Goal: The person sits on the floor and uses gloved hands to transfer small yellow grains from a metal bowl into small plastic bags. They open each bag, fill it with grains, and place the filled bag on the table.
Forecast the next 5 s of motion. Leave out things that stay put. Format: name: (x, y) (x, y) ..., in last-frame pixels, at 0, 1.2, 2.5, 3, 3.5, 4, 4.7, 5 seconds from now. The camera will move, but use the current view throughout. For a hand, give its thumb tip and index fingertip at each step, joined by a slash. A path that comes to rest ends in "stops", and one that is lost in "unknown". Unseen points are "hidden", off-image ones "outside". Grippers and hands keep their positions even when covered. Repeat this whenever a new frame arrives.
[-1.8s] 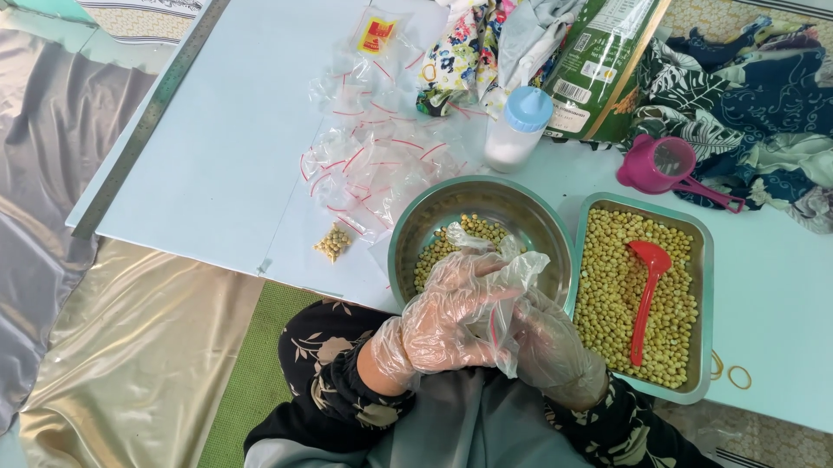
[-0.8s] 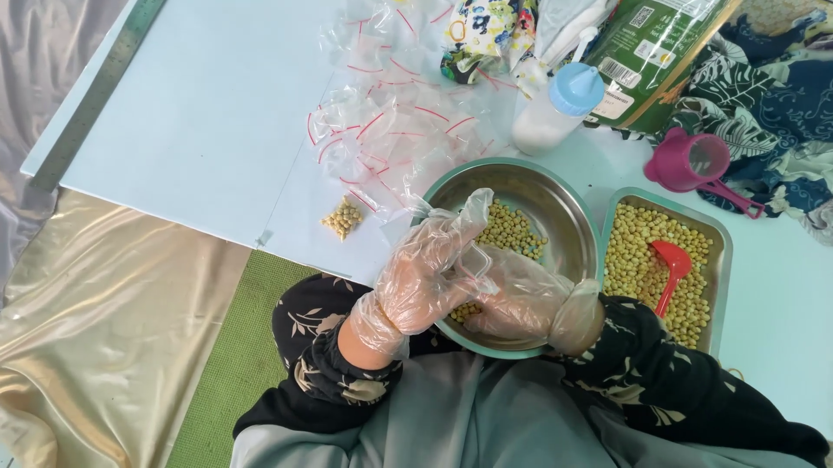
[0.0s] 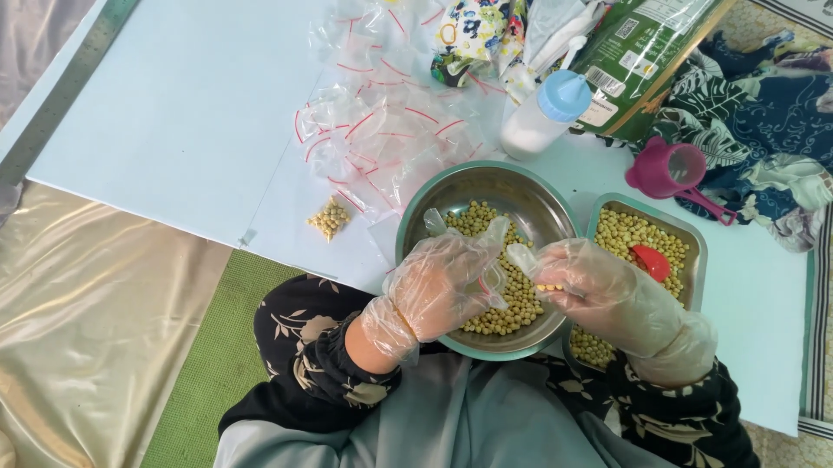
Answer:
small clear zip bag with red seal: (491, 282) (497, 282) (503, 281) (500, 282) (502, 284) stops
left hand: (490, 294)/(499, 251) (505, 291)/(498, 263) (511, 291)/(495, 264) (520, 292)/(498, 263) (503, 290)/(497, 265) (508, 286)/(499, 270) (512, 290)/(504, 262) (510, 296)/(512, 261)
right hand: (536, 289)/(538, 268) (458, 318)/(466, 289) (516, 300)/(524, 294) (489, 321)/(482, 294) (546, 296)/(533, 278) (537, 291)/(520, 272) (509, 305)/(495, 298) (558, 292)/(554, 292)

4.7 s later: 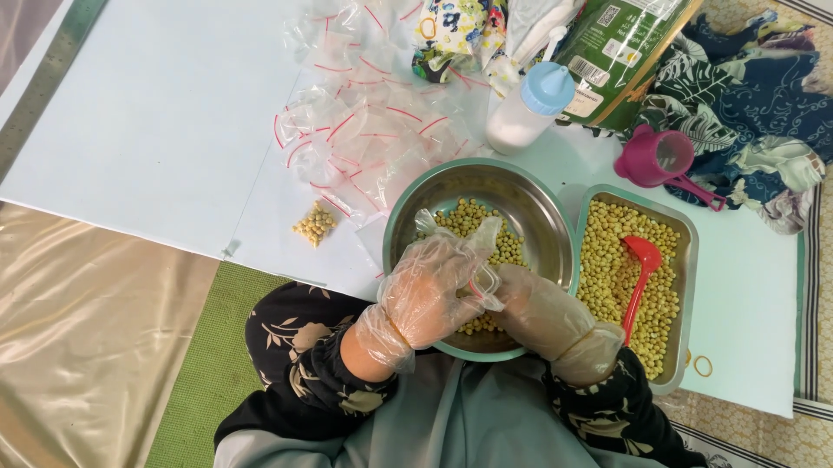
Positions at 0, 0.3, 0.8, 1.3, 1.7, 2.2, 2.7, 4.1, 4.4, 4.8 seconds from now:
small clear zip bag with red seal: (483, 282) (487, 285) (486, 288) (486, 284) (482, 283) (484, 291) (476, 285) (467, 267) (472, 281) (483, 287)
left hand: (491, 287)/(483, 259) (490, 293)/(491, 258) (487, 298)/(474, 280) (494, 290)/(488, 267) (491, 289)/(478, 271) (485, 292)/(470, 282) (492, 294)/(485, 258) (487, 287)/(482, 229) (488, 293)/(486, 241) (492, 302)/(493, 256)
right hand: (491, 301)/(476, 293) (538, 287)/(533, 288) (518, 269)/(507, 286) (471, 325)/(473, 292) (506, 291)/(498, 294) (505, 296)/(491, 270) (455, 324)/(452, 298) (485, 311)/(475, 286) (462, 310)/(461, 283) (511, 301)/(525, 301)

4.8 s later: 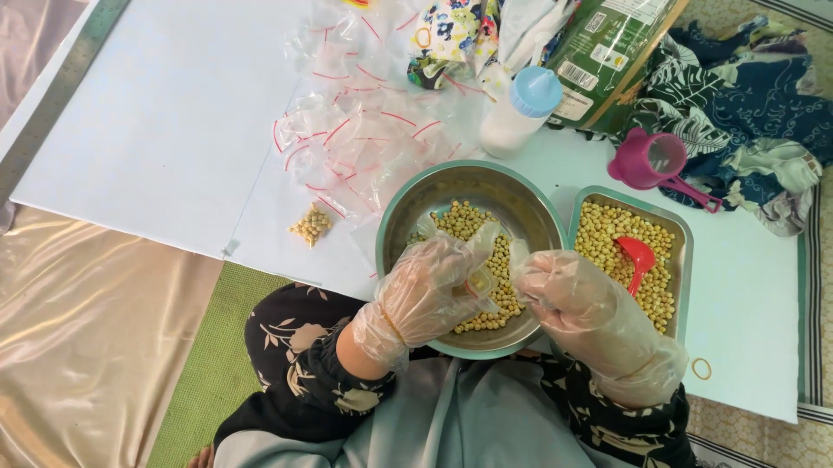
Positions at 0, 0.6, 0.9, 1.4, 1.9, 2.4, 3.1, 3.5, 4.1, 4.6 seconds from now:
small clear zip bag with red seal: (480, 283) (485, 285) (485, 285) (500, 265) hidden hidden (519, 247) (495, 265) (497, 272) (494, 279)
left hand: (489, 298)/(489, 253) (499, 308)/(493, 261) (499, 322)/(497, 257) (489, 274)/(486, 231) (510, 276)/(506, 224) (499, 280)/(489, 247) (533, 265)/(521, 233) (513, 287)/(497, 240) (506, 296)/(499, 243) (502, 297)/(498, 260)
right hand: (507, 295)/(520, 295) (520, 281)/(493, 280) (518, 299)/(509, 288) (546, 262)/(547, 254) (557, 265)/(557, 260) (566, 263)/(563, 257) (561, 267)/(560, 262) (516, 298)/(541, 280) (526, 274)/(535, 275) (519, 273)/(532, 275)

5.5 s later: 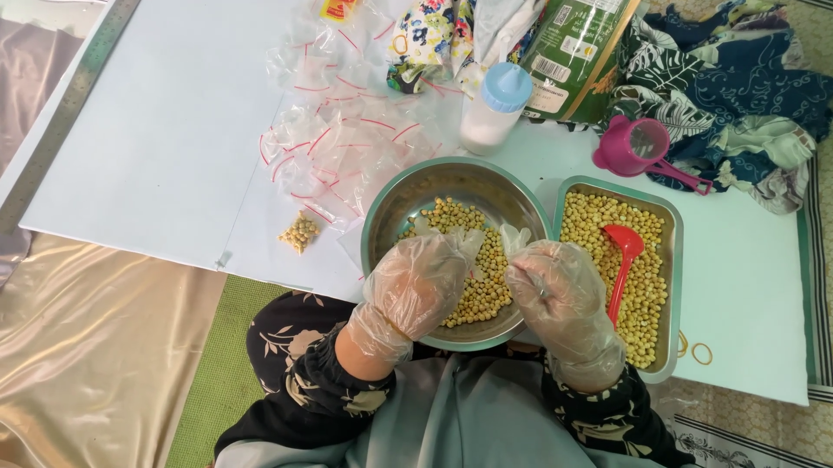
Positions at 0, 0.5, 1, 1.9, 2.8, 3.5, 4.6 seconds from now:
small clear zip bag with red seal: (466, 264) (475, 279) (484, 274) (475, 299) (479, 307) (476, 313) (480, 301)
left hand: (448, 256)/(454, 235) (482, 290)/(478, 263) (451, 270)/(459, 236) (485, 298)/(483, 284) (476, 297)/(484, 290) (479, 295)/(459, 302) (485, 306)/(495, 270)
right hand: (506, 266)/(517, 258) (505, 281)/(505, 269) (492, 290)/(501, 290) (484, 296)/(492, 284) (493, 299)/(498, 291) (491, 300)/(492, 298) (485, 308)/(484, 291)

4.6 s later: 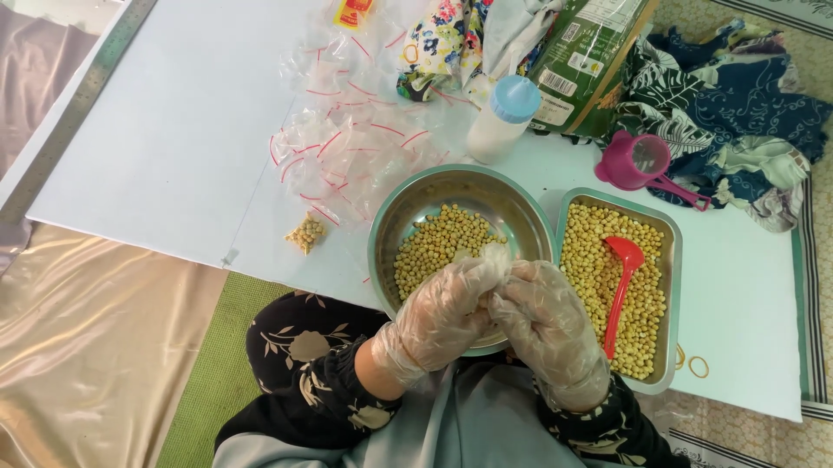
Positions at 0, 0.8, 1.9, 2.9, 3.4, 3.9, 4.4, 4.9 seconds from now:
small clear zip bag with red seal: (488, 302) (478, 308) (472, 325) (379, 341) (326, 276) (311, 244) (292, 251) (279, 245)
left hand: (492, 307)/(504, 271) (474, 303)/(481, 292) (452, 328)/(462, 308) (360, 347)/(341, 349) (314, 278)/(308, 268) (292, 221)/(289, 218) (296, 245)/(280, 227) (332, 255)/(317, 227)
right hand: (493, 308)/(492, 292) (495, 305)/(503, 291) (489, 326)/(490, 317) (410, 337)/(386, 325) (341, 265)/(346, 280) (311, 232)/(322, 228) (355, 173)/(347, 163) (327, 208)/(330, 206)

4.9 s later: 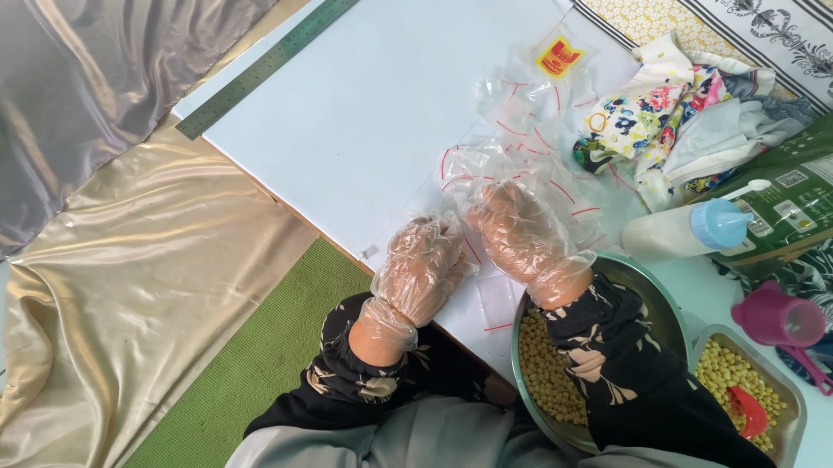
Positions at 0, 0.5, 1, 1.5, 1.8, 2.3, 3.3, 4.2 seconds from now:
small clear zip bag with red seal: hidden (540, 278) (590, 379) (627, 395) (633, 388) (618, 374) (616, 365) (639, 395)
left hand: (462, 269)/(460, 237) (524, 326)/(516, 258) (609, 403)/(636, 353) (642, 403)/(652, 381) (609, 384)/(655, 351) (600, 399)/(639, 350) (674, 436)/(701, 327) (644, 401)/(676, 372)
right hand: (478, 224)/(481, 223) (553, 276)/(550, 273) (600, 367)/(591, 351) (654, 406)/(659, 384) (615, 431)/(656, 407) (624, 403)/(634, 398) (634, 401)/(645, 401) (633, 383)/(649, 376)

